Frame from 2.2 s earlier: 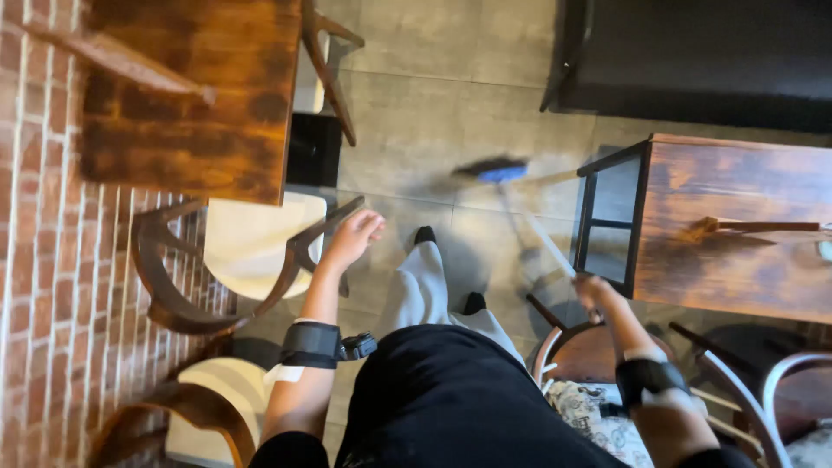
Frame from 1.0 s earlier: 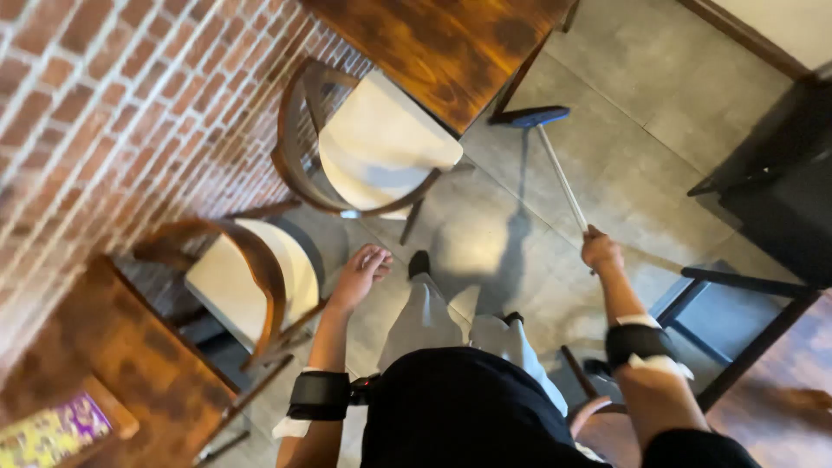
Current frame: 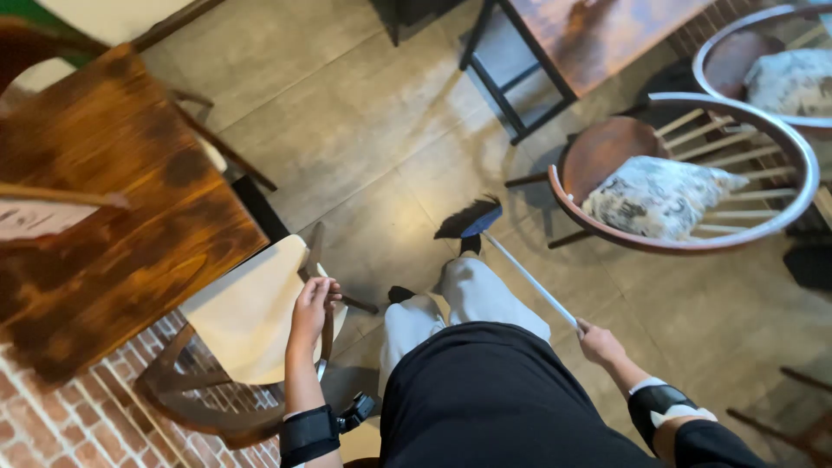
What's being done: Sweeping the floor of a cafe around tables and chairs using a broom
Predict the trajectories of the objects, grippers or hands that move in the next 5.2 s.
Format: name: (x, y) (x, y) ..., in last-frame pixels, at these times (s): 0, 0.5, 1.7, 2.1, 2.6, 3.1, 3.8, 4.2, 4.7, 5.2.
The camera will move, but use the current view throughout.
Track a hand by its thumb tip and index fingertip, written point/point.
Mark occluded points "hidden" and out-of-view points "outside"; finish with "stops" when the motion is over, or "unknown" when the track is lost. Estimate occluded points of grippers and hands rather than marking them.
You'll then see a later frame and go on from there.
blue-headed broom with white handle: (520, 268) (502, 179) (608, 288) (480, 249) (493, 287) (610, 380) (686, 367) (758, 337) (768, 302) (808, 252)
left hand: (325, 282)/(333, 283) (376, 294)/(380, 298) (497, 274)/(488, 275) (425, 300)/(419, 302) (372, 305)/(371, 306) (435, 293)/(430, 291) (500, 311)/(495, 307) (519, 310)/(510, 309) (654, 242)/(645, 236) (791, 239)/(776, 229)
right hand: (575, 325)/(574, 316) (551, 243)/(547, 233) (678, 368)/(668, 350) (538, 291)/(525, 278) (552, 354)/(547, 339) (634, 458)/(634, 446) (767, 428)/(776, 444) (794, 384)/(798, 404) (824, 357)/(820, 372) outside/(822, 307)

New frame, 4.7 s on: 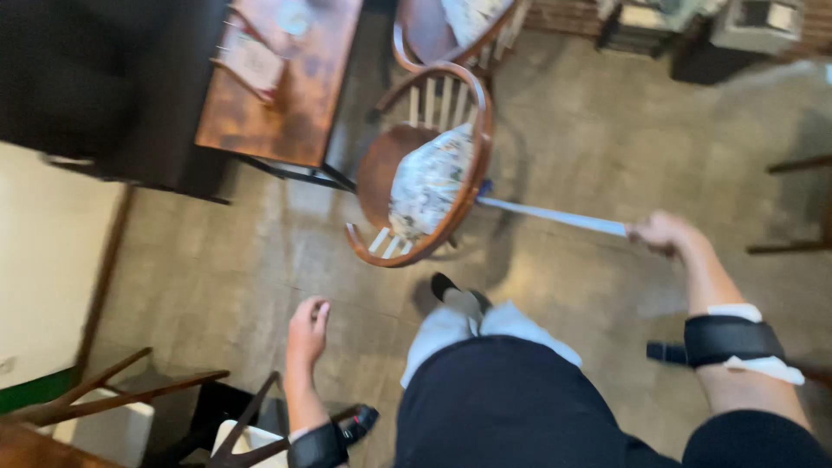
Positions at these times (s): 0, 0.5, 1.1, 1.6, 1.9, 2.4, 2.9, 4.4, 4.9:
blue-headed broom with white handle: (549, 214) (570, 128) (489, 84) (440, 89) (509, 96) (579, 114) (664, 152) (571, 10) (567, 8)
left hand: (326, 305)/(324, 300) (423, 214)/(414, 210) (495, 178)/(471, 159) (501, 180)/(470, 152) (502, 186)/(473, 155) (502, 197)/(473, 163) (528, 197)/(491, 162) (665, 174)/(621, 182) (725, 244)/(682, 265)
right hand: (624, 230)/(639, 243) (618, 148)/(623, 163) (522, 85)/(526, 90) (496, 89)/(496, 89) (571, 98)/(568, 98) (672, 128)/(663, 123) (769, 178)/(761, 168) (627, 13)/(632, 16) (616, 10)/(595, 5)

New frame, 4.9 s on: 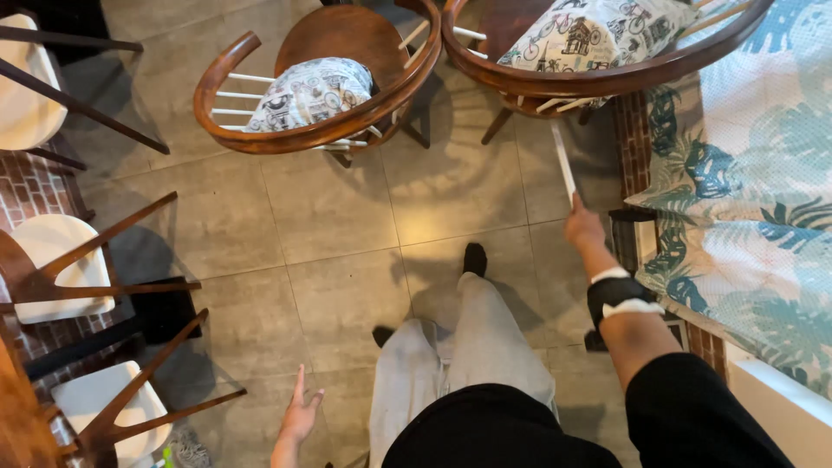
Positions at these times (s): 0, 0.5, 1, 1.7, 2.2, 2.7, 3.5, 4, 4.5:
blue-headed broom with white handle: (563, 156) (514, 291) (549, 313) (385, 293) (235, 333) (101, 261) (73, 159) (63, 252) (62, 302)
left hand: (322, 387)/(298, 361) (311, 425)/(292, 400) (271, 409)/(255, 388) (240, 455)/(229, 440) (157, 449)/(148, 434) (115, 404)/(106, 388) outside outside outside
right hand: (571, 211)/(575, 186) (543, 367)/(544, 343) (624, 382)/(631, 356) (442, 318)/(447, 302) (274, 335)/(286, 320) (143, 279)/(151, 256) (100, 173)/(115, 169) (82, 273)/(97, 266) (72, 317)/(86, 310)

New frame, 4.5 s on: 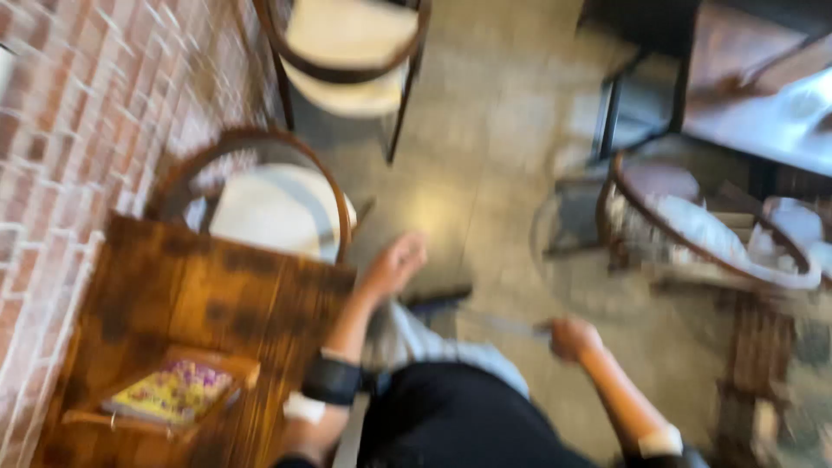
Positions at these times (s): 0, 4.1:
left hand: (424, 256)/(422, 238) outside

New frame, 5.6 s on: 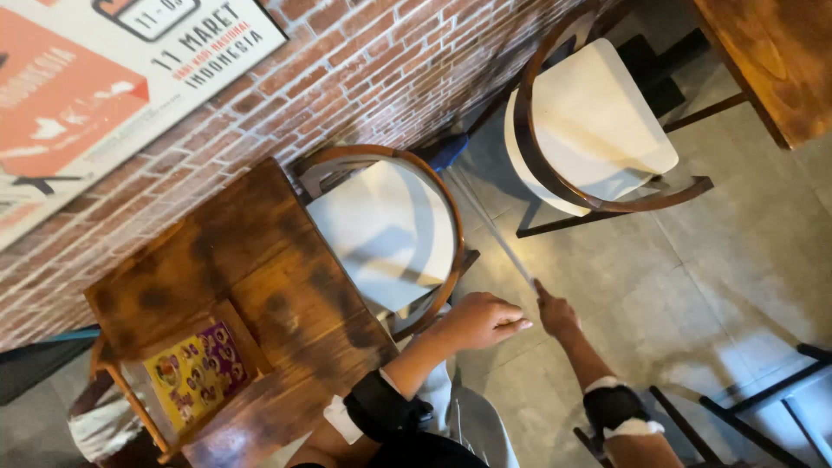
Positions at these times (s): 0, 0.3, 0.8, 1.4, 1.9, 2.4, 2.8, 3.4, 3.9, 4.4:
blue-headed broom with white handle: (486, 218) (527, 299) (582, 461) (566, 351) (536, 245) (523, 354) (503, 464) outside (392, 447) (408, 365)
left hand: (530, 327)/(502, 325) (558, 386)/(530, 381) outside outside (508, 381)/(478, 376) (512, 462)/(482, 448) outside outside outside outside/(302, 466)
right hand: (538, 299)/(536, 277) (577, 399)/(575, 371) outside (589, 464)/(586, 441) (532, 291)/(540, 272) (532, 448)/(540, 425) outside outside outside (412, 407)/(417, 392)

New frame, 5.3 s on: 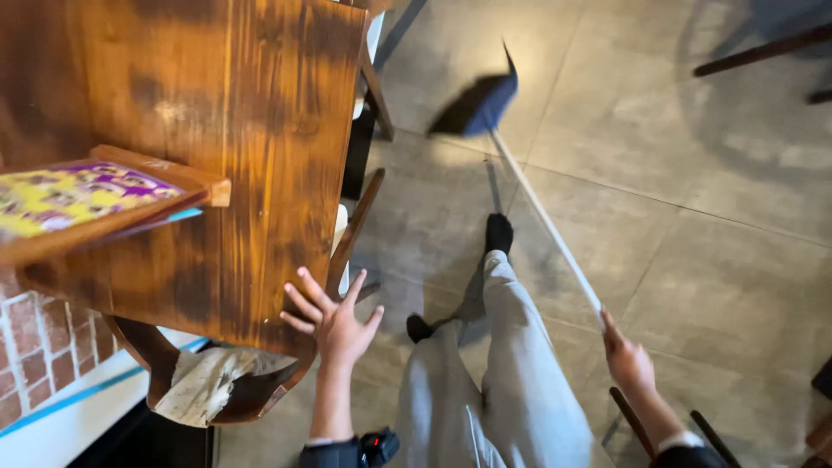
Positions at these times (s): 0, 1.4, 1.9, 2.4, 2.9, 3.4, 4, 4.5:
blue-headed broom with white handle: (536, 204) (547, 342) (743, 446) (762, 300) (742, 229) (750, 368) (741, 226) (724, 243)
left hand: (383, 311)/(362, 274) outside outside (653, 442)/(654, 407) (582, 185)/(535, 186) (635, 154)/(589, 147) (737, 322)/outside (725, 347)/(759, 343)
right hand: (603, 335)/(605, 310) (602, 416)/(595, 393) outside (751, 390)/(745, 364) (720, 335)/(718, 316) outside/(741, 454) (729, 322)/(729, 302) (720, 360)/(719, 353)

